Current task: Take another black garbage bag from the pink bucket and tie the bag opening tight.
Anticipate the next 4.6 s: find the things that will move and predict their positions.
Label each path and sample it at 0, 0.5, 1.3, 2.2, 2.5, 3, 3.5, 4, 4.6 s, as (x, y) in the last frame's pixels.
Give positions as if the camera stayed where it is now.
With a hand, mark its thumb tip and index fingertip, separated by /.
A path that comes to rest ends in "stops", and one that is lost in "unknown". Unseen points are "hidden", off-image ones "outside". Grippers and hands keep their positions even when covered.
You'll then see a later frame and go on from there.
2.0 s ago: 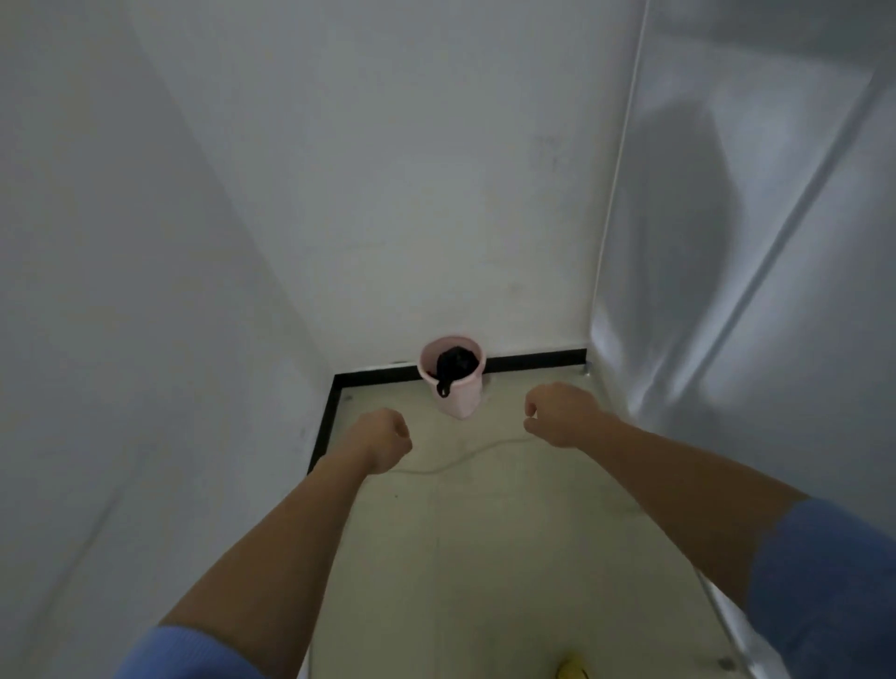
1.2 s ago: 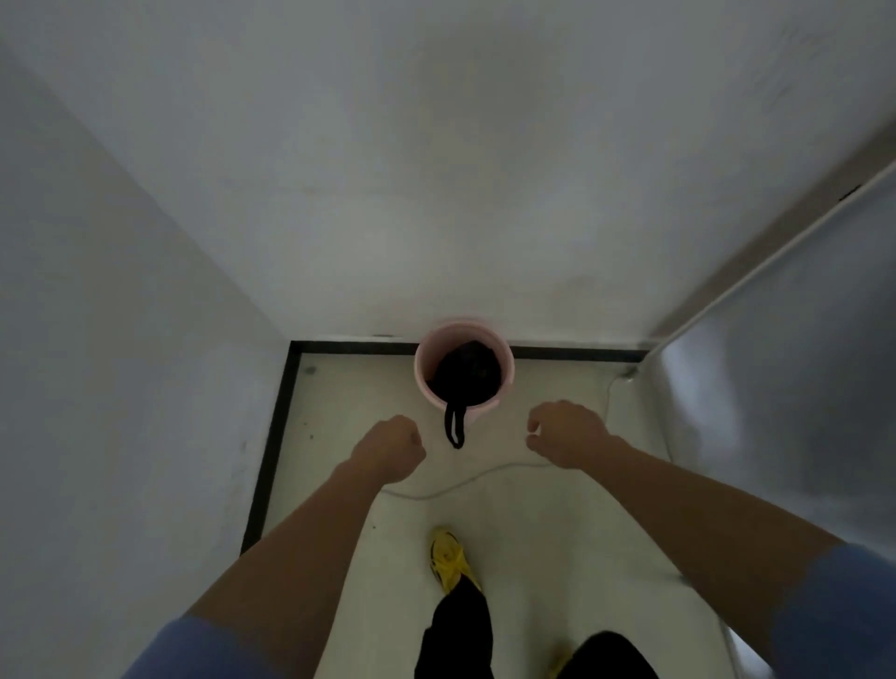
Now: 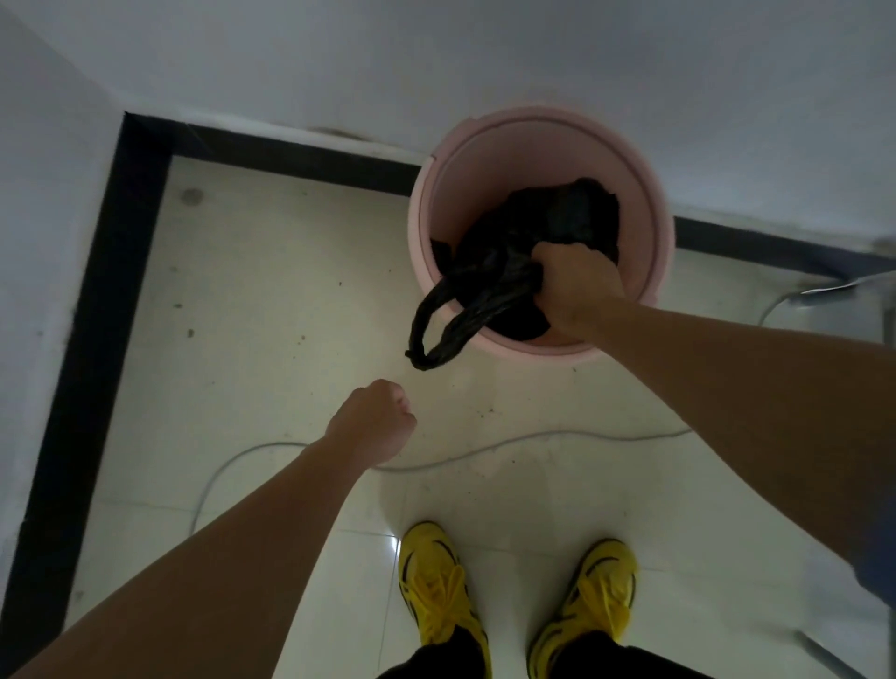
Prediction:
black garbage bag: (524, 252) (634, 241) outside (441, 634) (432, 577) (410, 576) (407, 592) (416, 600) (424, 607)
left hand: (404, 413)/(410, 411) (419, 466)/(431, 444) outside (353, 630)/(347, 640) (353, 569)/(319, 531) (289, 630)/(289, 597) (322, 638)/(323, 615) (343, 637)/(348, 606) (358, 648)/(372, 646)
right hand: (546, 274)/(542, 275) (843, 225)/(832, 210) outside (475, 623)/(496, 609) (479, 537)/(491, 548) (480, 567)/(472, 552) (455, 599)/(442, 584) (419, 608)/(424, 585) (440, 581)/(436, 583)

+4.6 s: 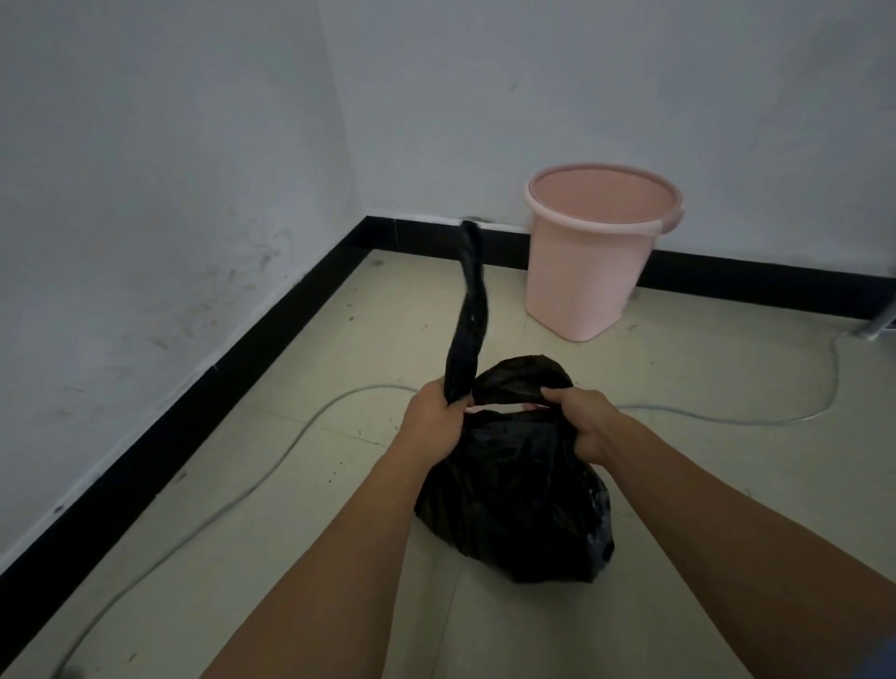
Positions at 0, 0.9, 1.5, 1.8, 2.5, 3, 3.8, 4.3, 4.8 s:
black garbage bag: (515, 486) (518, 498) (518, 492) (516, 497) (496, 471) (499, 450) (520, 449) (524, 481) (472, 452)
left hand: (465, 390)/(476, 400) (483, 416)/(497, 431) (478, 431)/(474, 427) (424, 421)/(434, 408) (391, 407)/(385, 405) (412, 426)/(406, 390) (483, 429)/(470, 431) (460, 407)/(461, 403) (417, 403)/(412, 404)
right hand: (537, 396)/(533, 404) (539, 348)/(503, 368) (511, 385)/(518, 397) (495, 394)/(497, 404) (618, 363)/(580, 387) (588, 367)/(577, 384) (607, 371)/(594, 372) (542, 408)/(535, 393) (500, 339)/(490, 353)

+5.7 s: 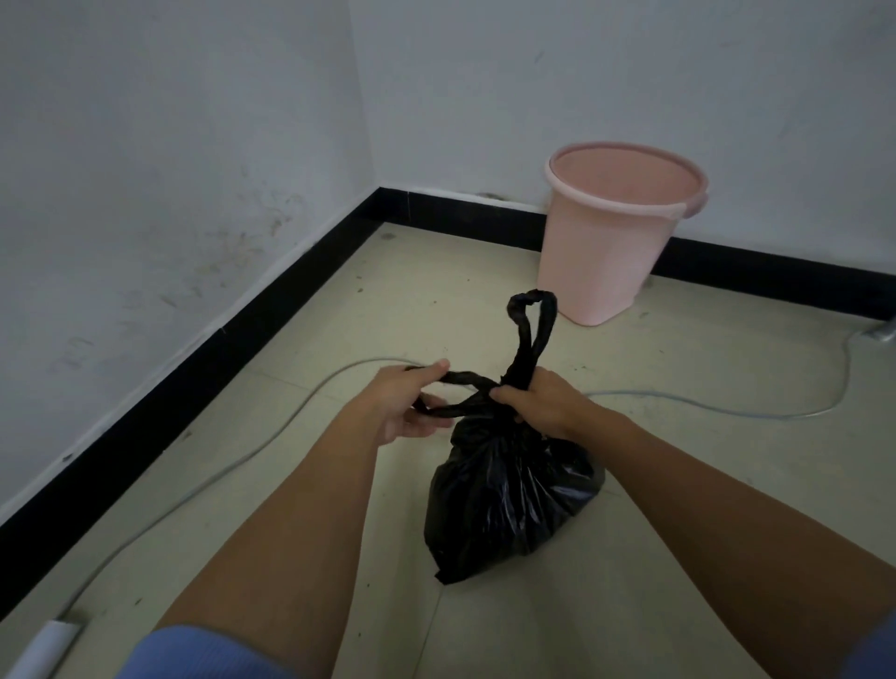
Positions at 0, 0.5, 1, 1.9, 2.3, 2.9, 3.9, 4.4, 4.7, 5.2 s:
black garbage bag: (504, 487) (492, 471) (487, 464) (514, 495) (551, 516) (547, 511) (520, 505) (509, 502) (505, 486) (496, 474)
left hand: (453, 367)/(449, 385) (489, 408)/(482, 388) (480, 405)/(478, 401) (492, 391)/(490, 389) (535, 442)/(531, 435) (572, 421)/(562, 437) (510, 426)/(509, 411) (521, 414)/(523, 423) (517, 399)/(498, 409) (471, 402)/(474, 405)
right hand: (489, 387)/(505, 409) (521, 363)/(515, 383) (511, 395)/(516, 388) (573, 372)/(574, 385) (591, 395)/(584, 405) (598, 395)/(593, 403) (573, 390)/(565, 397) (581, 380)/(574, 384) (589, 373)/(578, 376) (576, 346)/(591, 322)

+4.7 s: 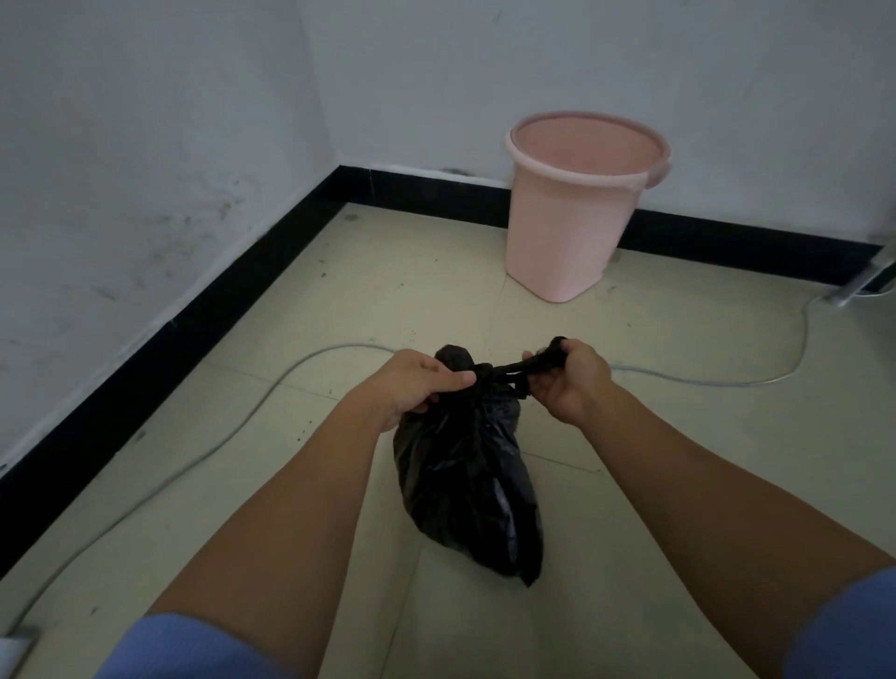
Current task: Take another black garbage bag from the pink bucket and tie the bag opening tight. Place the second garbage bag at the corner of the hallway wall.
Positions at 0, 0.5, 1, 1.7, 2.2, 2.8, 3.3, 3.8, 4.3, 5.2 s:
black garbage bag: (469, 469) (461, 458) (459, 462) (540, 547) hidden hidden hidden hidden hidden hidden
left hand: (477, 381)/(458, 392) (433, 385)/(436, 389) (368, 411)/(375, 414) (235, 472)/(241, 489) unknown
right hand: (552, 350)/(540, 354) (538, 323)/(554, 298) (456, 428)/(480, 425) (530, 459)/(600, 453) unknown

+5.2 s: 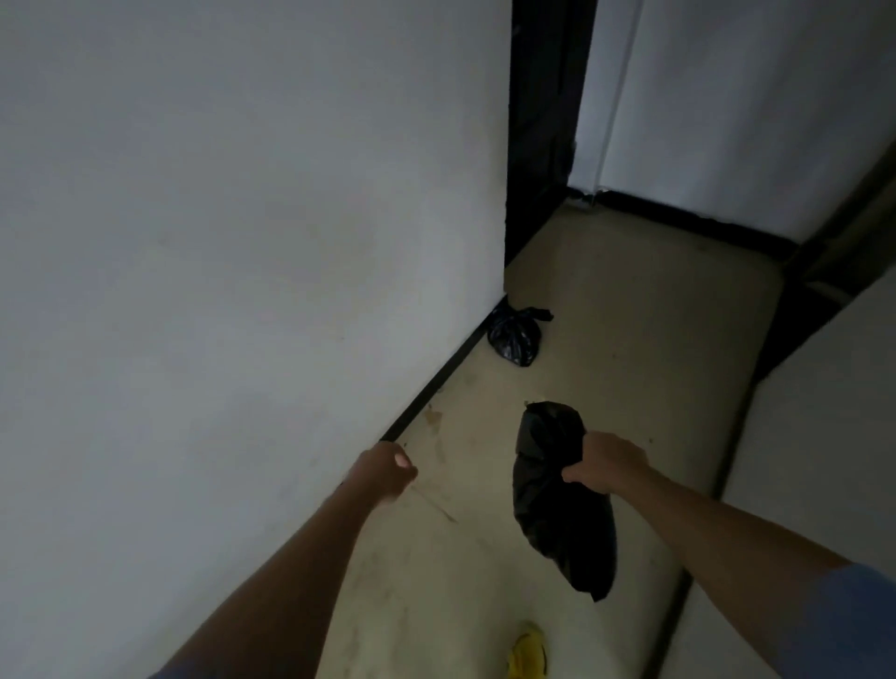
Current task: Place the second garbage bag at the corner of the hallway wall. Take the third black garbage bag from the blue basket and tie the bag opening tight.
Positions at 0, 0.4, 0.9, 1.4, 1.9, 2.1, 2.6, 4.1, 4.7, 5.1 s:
black garbage bag: (561, 498) (537, 362) (508, 302) (490, 346) (488, 341) (487, 342) (487, 342) hidden hidden hidden
left hand: (414, 472)/(410, 477) (444, 344)/(441, 350) (459, 288)/(457, 295) (460, 350)/(460, 354) (463, 351)/(462, 355) (465, 319)/(465, 323) (434, 321)/(434, 329) unknown
right hand: (559, 475)/(586, 456) (532, 337)/(552, 331) (508, 291)/(524, 289) (490, 339)/(500, 338) (500, 338)/(506, 336) (510, 316)/(515, 318) (487, 285)/(491, 288) unknown

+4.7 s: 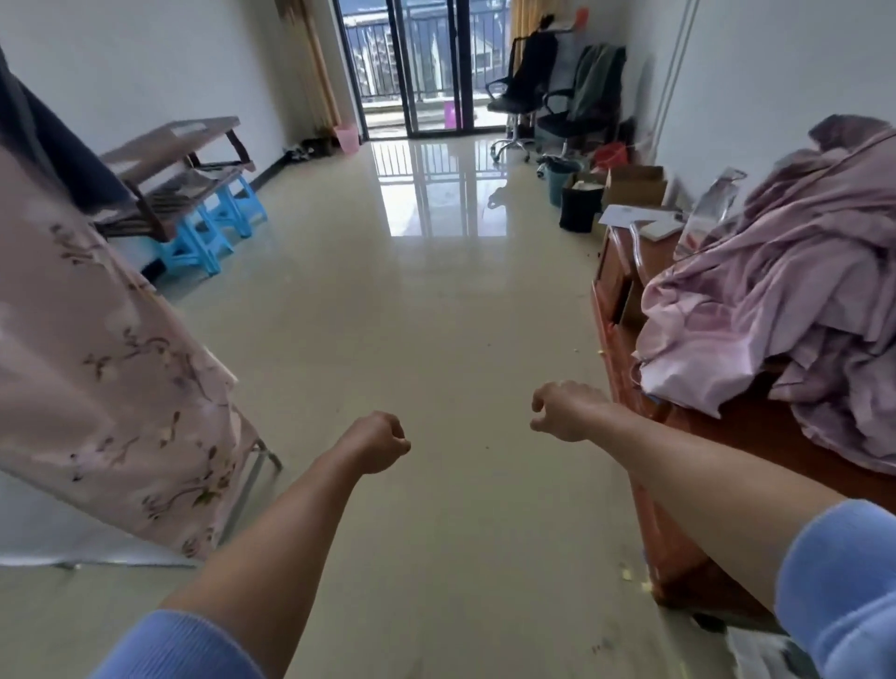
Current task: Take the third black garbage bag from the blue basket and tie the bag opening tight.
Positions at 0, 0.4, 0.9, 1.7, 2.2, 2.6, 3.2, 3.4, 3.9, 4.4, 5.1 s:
black garbage bag: hidden hidden (562, 170) (562, 170) (562, 170) (562, 170) (562, 170) (562, 170) (562, 170) (565, 169) (564, 150)
left hand: (408, 447)/(403, 449) (438, 285)/(433, 290) (416, 199)/(413, 204) (444, 126)/(443, 128) (459, 106)/(458, 107) (488, 85)/(487, 85) (515, 83)/(514, 84) (525, 91)/(524, 94) (537, 111)/(536, 114) (535, 157)/(535, 157) (543, 134)/(543, 136)
right hand: (531, 420)/(537, 406) (519, 283)/(528, 281) (472, 189)/(478, 190) (484, 133)/(490, 136) (491, 109)/(496, 111) (516, 95)/(519, 98) (540, 91)/(543, 94) (547, 96)/(549, 99) (557, 119)/(559, 123) (549, 166)/(563, 164) (569, 141)/(571, 143)

